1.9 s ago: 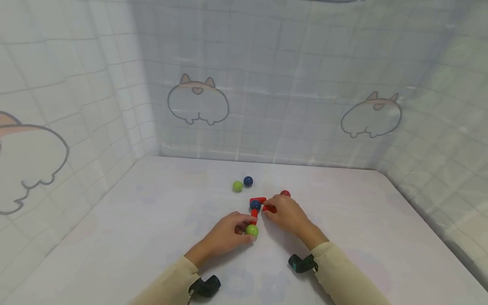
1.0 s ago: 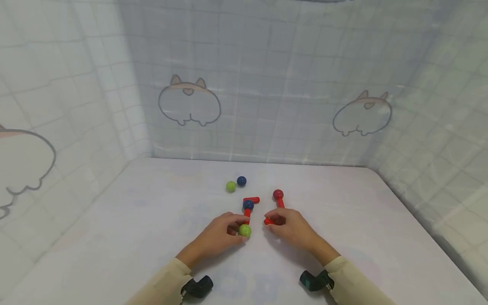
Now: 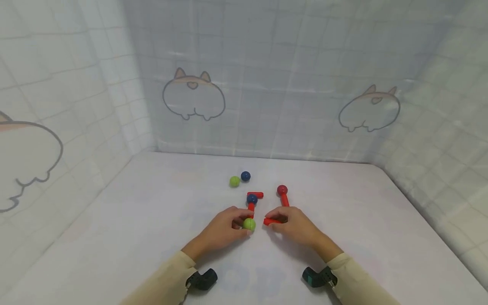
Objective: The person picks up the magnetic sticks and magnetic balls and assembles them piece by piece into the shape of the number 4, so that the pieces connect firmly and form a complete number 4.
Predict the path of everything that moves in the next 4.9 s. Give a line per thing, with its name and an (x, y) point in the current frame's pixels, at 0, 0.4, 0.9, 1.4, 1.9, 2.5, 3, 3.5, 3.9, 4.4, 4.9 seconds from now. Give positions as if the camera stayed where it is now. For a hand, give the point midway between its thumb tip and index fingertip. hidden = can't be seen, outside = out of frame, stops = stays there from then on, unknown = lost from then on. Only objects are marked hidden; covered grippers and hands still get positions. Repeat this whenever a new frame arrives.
right hand: (260, 224) (258, 228) (254, 228) (255, 228) (258, 228) (259, 228) (258, 227) (257, 228) (259, 226) (264, 220) (283, 199)

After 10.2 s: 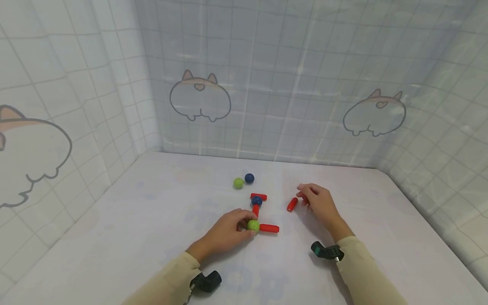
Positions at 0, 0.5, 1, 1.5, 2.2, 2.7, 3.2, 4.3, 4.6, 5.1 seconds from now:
red magnetic ball: (306, 196) (303, 202) (300, 208) (298, 211) (299, 217) (298, 220) (295, 224) (289, 230) (286, 230) (285, 230)
right hand: (293, 189) (294, 198) (290, 207) (288, 211) (290, 217) (289, 220) (286, 225) (280, 234) stops

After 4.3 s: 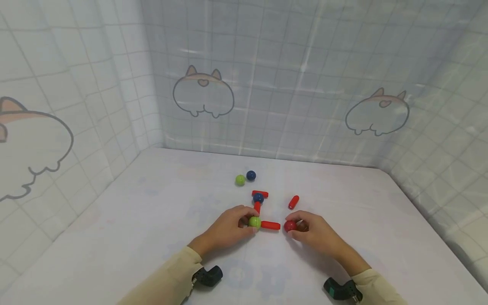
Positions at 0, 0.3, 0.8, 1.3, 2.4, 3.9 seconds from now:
right hand: (281, 229) (278, 229) (278, 229) (278, 225) (294, 198) (287, 201)

